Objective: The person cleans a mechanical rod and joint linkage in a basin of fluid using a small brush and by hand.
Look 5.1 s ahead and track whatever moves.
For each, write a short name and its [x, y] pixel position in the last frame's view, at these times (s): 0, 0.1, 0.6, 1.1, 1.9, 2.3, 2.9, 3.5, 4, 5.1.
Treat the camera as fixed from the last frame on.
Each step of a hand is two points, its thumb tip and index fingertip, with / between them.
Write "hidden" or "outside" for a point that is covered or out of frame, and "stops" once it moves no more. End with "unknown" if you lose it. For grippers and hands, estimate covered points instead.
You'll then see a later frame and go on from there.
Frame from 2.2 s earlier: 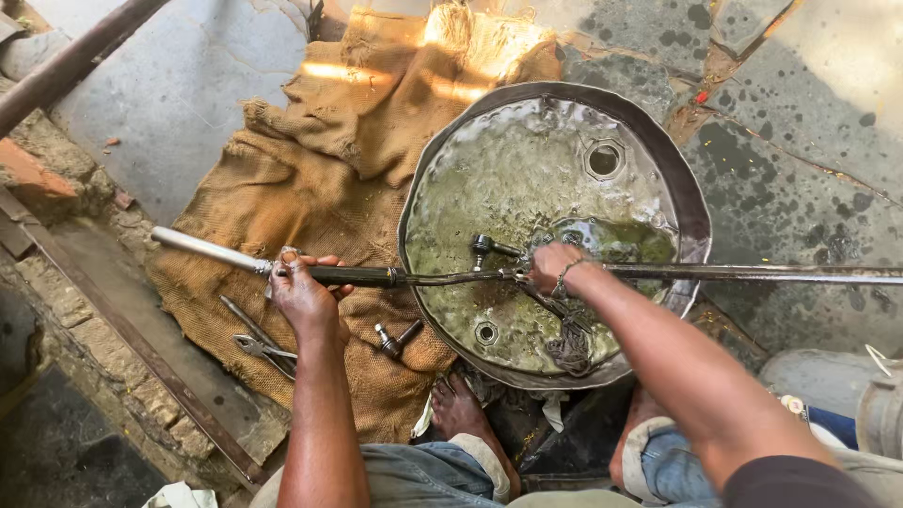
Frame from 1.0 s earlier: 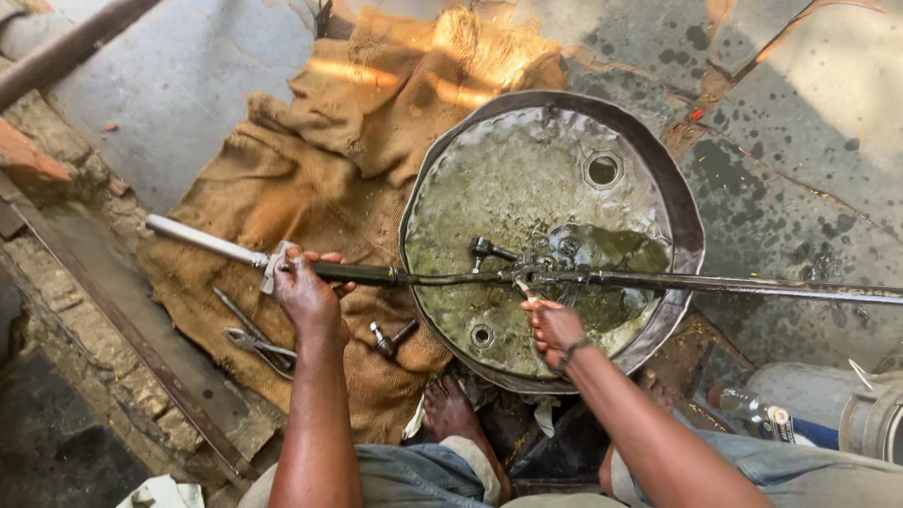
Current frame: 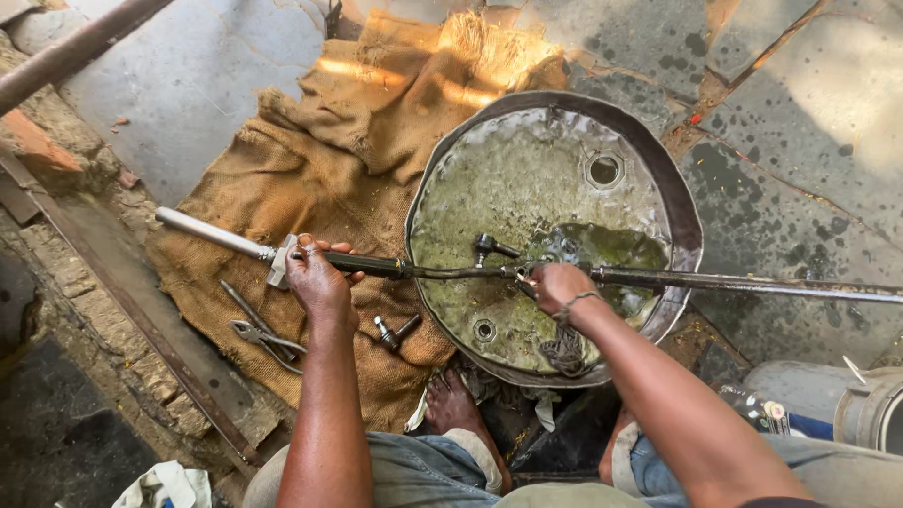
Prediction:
small pale brush: [525, 285] [531, 285] [590, 301] [557, 290] [527, 293] [519, 286] [556, 279] [538, 291] [519, 290] [507, 290]
right hand: [556, 292]/[541, 282] [550, 293]/[545, 292] [602, 324]/[596, 319] [569, 325]/[571, 320] [547, 336]/[538, 306] [551, 332]/[537, 314] [573, 321]/[570, 295] [551, 328]/[552, 329] [538, 333]/[529, 321] [524, 323]/[524, 314]

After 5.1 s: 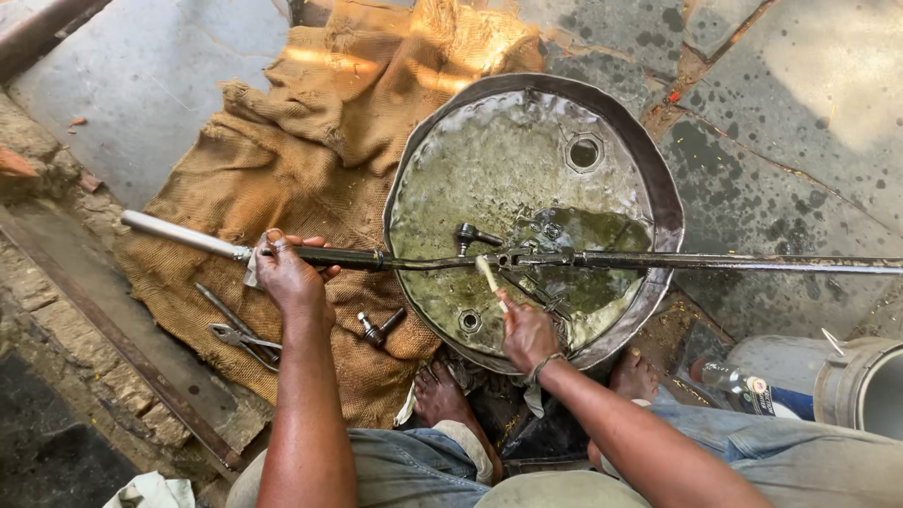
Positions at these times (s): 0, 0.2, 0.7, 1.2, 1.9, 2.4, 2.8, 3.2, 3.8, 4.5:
small pale brush: [491, 279] [490, 277] [599, 294] [508, 275] [508, 279] [510, 276] [511, 284] [544, 276] [530, 266] [537, 270]
right hand: [509, 312]/[509, 303] [504, 310]/[509, 317] [597, 314]/[598, 311] [524, 312]/[513, 289] [528, 324]/[525, 316] [518, 318]/[517, 289] [524, 319]/[527, 310] [573, 297]/[571, 298] [549, 266]/[565, 281] [556, 282]/[567, 292]

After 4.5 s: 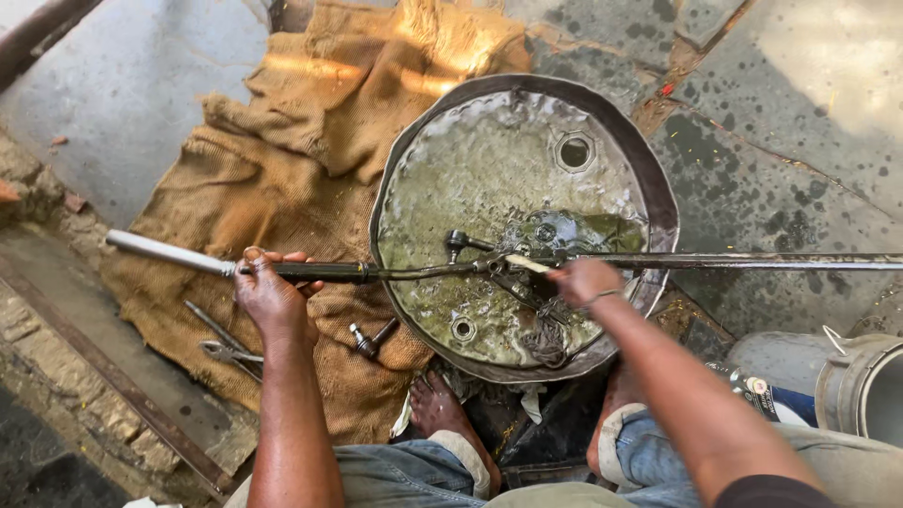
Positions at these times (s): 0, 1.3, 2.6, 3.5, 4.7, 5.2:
small pale brush: [532, 265] [523, 269] [603, 283] [527, 258] [521, 256] [528, 266]
left hand: [248, 250]/[271, 254] [245, 251]/[267, 253] [246, 251]/[268, 256] [242, 268]/[264, 268] [244, 262]/[259, 268] [249, 260]/[265, 267]
right hand: [551, 277]/[563, 287] [546, 276]/[560, 285] [604, 309]/[603, 301] [542, 271]/[537, 274] [525, 281]/[527, 290] [533, 294]/[529, 285]

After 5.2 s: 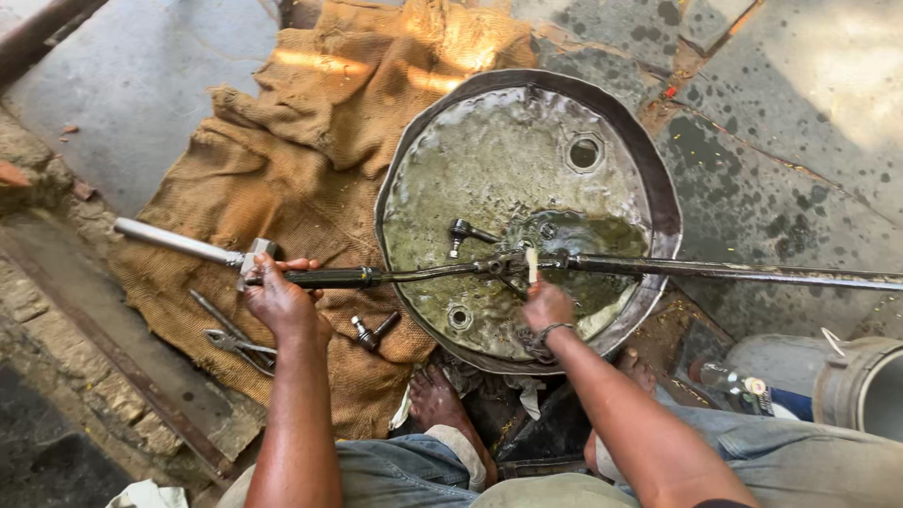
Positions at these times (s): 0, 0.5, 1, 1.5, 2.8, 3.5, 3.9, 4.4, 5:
long metal rod linkage with black grip: [556, 261] [557, 261] [554, 265] [557, 256] [552, 265] [538, 267] [544, 265] stops
small pale brush: [532, 267] [534, 259] [569, 292] [541, 260] [515, 249] [492, 286] [468, 268] [510, 332] [573, 299]
dark wad of cleaning rag: [533, 340] [533, 340] [533, 340] [533, 340] [533, 340] [533, 340] [533, 340] [533, 340] [585, 299]
left hand: [257, 256]/[273, 263] [264, 256]/[279, 264] [261, 258]/[277, 267] [239, 263]/[273, 272] [243, 268]/[270, 276] [242, 268]/[268, 276] [243, 265]/[269, 276] [222, 268]/[258, 270] [224, 277]/[260, 279]
right hand: [537, 295]/[533, 286] [545, 287]/[545, 284] [592, 322]/[592, 316] [550, 288]/[544, 283] [535, 263]/[522, 252] [524, 311]/[514, 294] [502, 294]/[484, 276] [540, 336]/[533, 319] [596, 300]/[599, 293]

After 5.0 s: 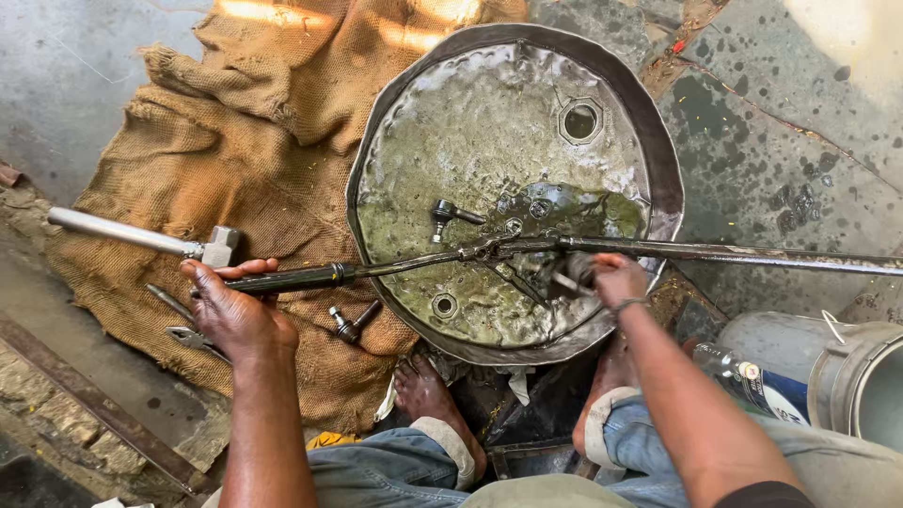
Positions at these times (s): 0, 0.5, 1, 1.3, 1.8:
small pale brush: [567, 284] [498, 285] stops
dark wad of cleaning rag: [576, 271] [565, 273] [547, 267] [505, 255] [514, 251]
right hand: [588, 273]/[591, 265] [570, 280]/[576, 262] [547, 261]/[550, 249] [500, 248]/[500, 244] [523, 248]/[525, 239]

